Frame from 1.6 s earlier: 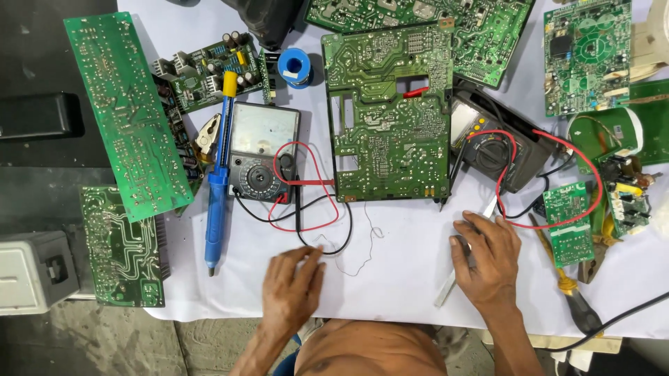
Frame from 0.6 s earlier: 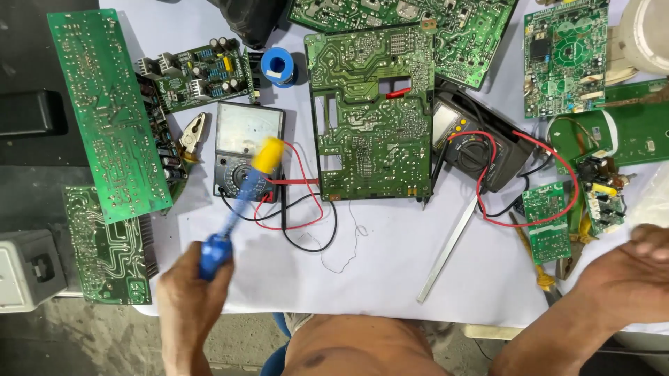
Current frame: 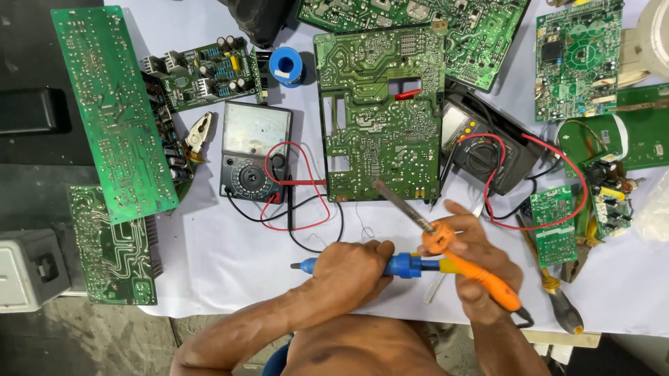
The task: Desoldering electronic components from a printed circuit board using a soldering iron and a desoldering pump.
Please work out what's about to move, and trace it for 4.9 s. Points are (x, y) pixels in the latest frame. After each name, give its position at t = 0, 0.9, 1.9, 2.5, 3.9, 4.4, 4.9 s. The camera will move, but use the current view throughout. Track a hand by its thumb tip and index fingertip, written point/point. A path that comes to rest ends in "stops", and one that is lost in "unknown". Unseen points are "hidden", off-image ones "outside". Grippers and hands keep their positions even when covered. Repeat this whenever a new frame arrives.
blue and yellow desoldering pump: (399, 265) (283, 128) (381, 254) (402, 269) (315, 118) (384, 247) (408, 274)
orange-handled soldering iron: (452, 251) (427, 204) (526, 219) (415, 250) (444, 201) (572, 225) (438, 245)
left hand: (384, 273)/(373, 262) (268, 156)/(295, 90) (374, 262)/(382, 237) (389, 273)/(388, 270) (316, 142)/(326, 87) (386, 258)/(389, 229) (399, 277)/(404, 261)
right hand: (477, 285)/(462, 246) (422, 205)/(425, 195) (554, 272)/(542, 218) (429, 290)/(405, 241) (437, 203)/(444, 189) (593, 271)/(587, 224) (465, 281)/(447, 236)

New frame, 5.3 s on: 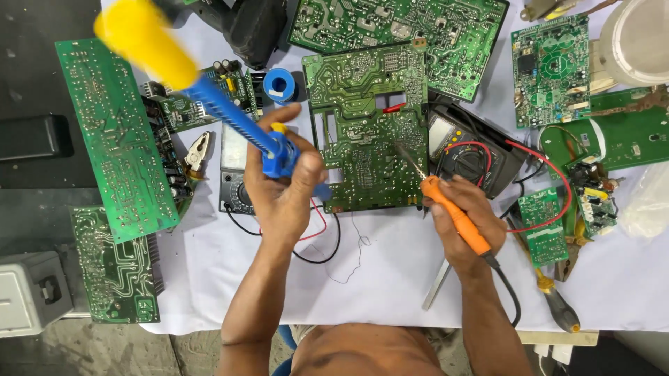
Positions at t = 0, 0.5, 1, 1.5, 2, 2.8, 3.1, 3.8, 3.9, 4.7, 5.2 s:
blue and yellow desoldering pump: (274, 153) (295, 130) (314, 134) (390, 268) (366, 248) (288, 115) (302, 114) (395, 254) (400, 260) (289, 119) (294, 106)
orange-handled soldering iron: (441, 200) (431, 204) (435, 203) (480, 216) (528, 209) (440, 189) (441, 187) (527, 210) (492, 221) (440, 185) (436, 183)
left hand: (315, 159)/(302, 119) (295, 149)/(302, 98) (314, 157)/(318, 105) (378, 276)/(385, 256) (361, 260)/(372, 245) (277, 136)/(294, 85) (294, 136)/(307, 83) (384, 259)/(382, 239) (388, 268)/(388, 252) (291, 138)/(303, 82) (290, 128)/(298, 70)
right hand: (438, 206)/(447, 190) (425, 208)/(431, 192) (434, 208)/(442, 191) (511, 256)/(490, 209) (526, 227)/(527, 197) (439, 193)/(440, 176) (438, 191)/(438, 174) (561, 252)/(543, 200) (513, 263)/(489, 214) (440, 189)/(443, 171) (434, 187)/(438, 171)

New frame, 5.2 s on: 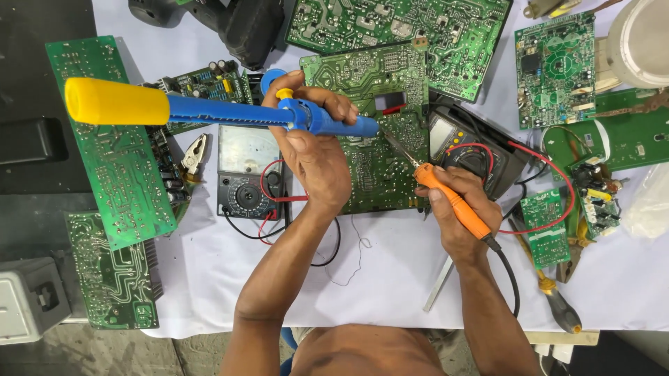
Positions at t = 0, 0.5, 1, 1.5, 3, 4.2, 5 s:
blue and yellow desoldering pump: (292, 115) (319, 118) (396, 263) (388, 263) (345, 192) (237, 207) (283, 183)
orange-handled soldering iron: (438, 187) (437, 186) (556, 215) (528, 222) (603, 225) (433, 236) (419, 226)
left hand: (288, 139)/(296, 77) (323, 140)/(326, 86) (385, 270)/(386, 248) (378, 272)/(387, 252) (381, 209)/(359, 156) (218, 224)/(252, 174) (281, 209)/(286, 151)
right hand: (435, 191)/(439, 175) (433, 189)/(438, 177) (585, 258)/(573, 203) (545, 255)/(539, 210) (606, 261)/(613, 211) (430, 241)/(431, 223) (414, 228)/(415, 210)

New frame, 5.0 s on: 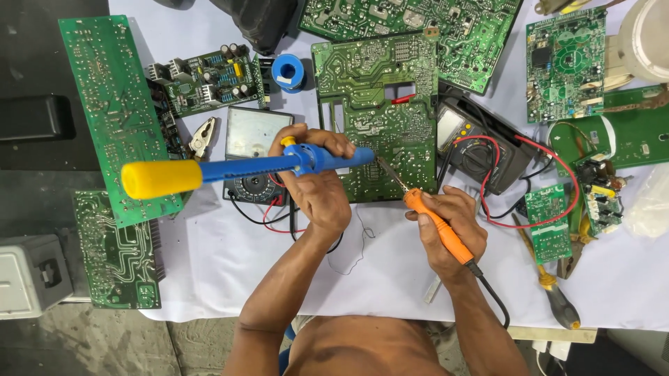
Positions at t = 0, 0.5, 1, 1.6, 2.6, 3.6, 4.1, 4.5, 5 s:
blue and yellow desoldering pump: (296, 160) (357, 212) (398, 265) (268, 140) (292, 179) (259, 167) (290, 161) (277, 190) (394, 273)
orange-handled soldering iron: (426, 212) (563, 219) (430, 227) (435, 201) (544, 220) (426, 210) (426, 210) (514, 214) (401, 237)
left hand: (295, 184)/(299, 129) (377, 238)/(356, 202) (381, 276)/(387, 251) (254, 162)/(272, 101) (335, 199)/(317, 166) (265, 188)/(279, 138) (288, 182)/(293, 128) (321, 196)/(296, 147) (395, 278)/(394, 265)
right hand: (422, 214)/(423, 197) (568, 248)/(573, 206) (459, 259)/(438, 214) (430, 204)/(432, 186) (545, 243)/(557, 209) (422, 214)/(426, 197) (421, 214)/(423, 197) (519, 239)/(528, 207) (420, 271)/(403, 222)

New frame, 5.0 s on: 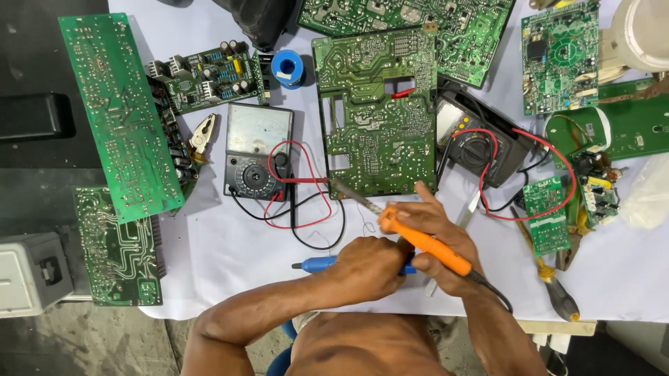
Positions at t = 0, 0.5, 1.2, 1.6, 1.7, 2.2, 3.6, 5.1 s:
blue and yellow desoldering pump: (397, 267) (280, 150) (306, 149) (307, 180) (365, 225) (387, 264) (272, 170) (277, 130)
orange-handled soldering iron: (406, 229) (434, 208) (425, 210) (524, 214) (566, 212) (415, 230) (454, 209) (422, 189)
left hand: (398, 272)/(397, 260) (301, 166)/(298, 123) (307, 172)/(309, 118) (345, 206)/(323, 153) (375, 240)/(365, 210) (375, 273)/(380, 249) (284, 194)/(280, 131) (264, 156)/(278, 99)
right hand: (425, 262)/(407, 214) (432, 211)/(433, 192) (420, 215)/(423, 198) (522, 235)/(534, 203) (566, 244)/(571, 201) (432, 249)/(421, 213) (455, 220)/(461, 198) (419, 191)/(420, 174)

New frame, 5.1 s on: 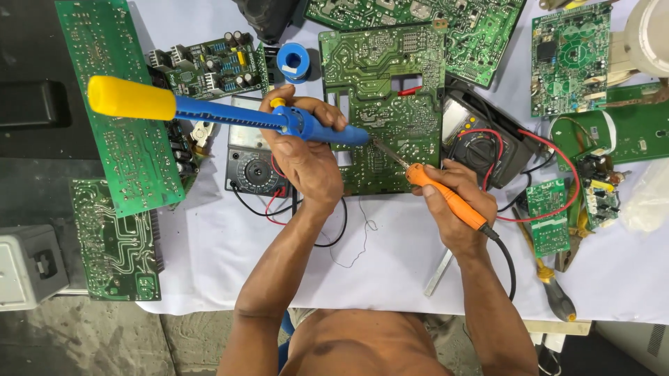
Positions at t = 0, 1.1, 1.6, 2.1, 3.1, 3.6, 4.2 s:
blue and yellow desoldering pump: (286, 121) (419, 274) (308, 152) (316, 137) (406, 277) (360, 236) (306, 135)
orange-handled soldering iron: (430, 185) (447, 228) (437, 202) (439, 204) (428, 241) (540, 196) (439, 199)
left hand: (274, 148)/(286, 89) (409, 279)/(409, 264) (296, 181)/(320, 117) (312, 163)/(317, 103) (398, 284)/(398, 268) (365, 248)/(372, 229) (307, 150)/(306, 103)
right hand: (427, 187)/(428, 170) (471, 267)/(447, 219) (436, 205)/(436, 188) (437, 206)/(437, 189) (451, 281)/(439, 230) (547, 221)/(537, 185) (438, 202)/(438, 184)

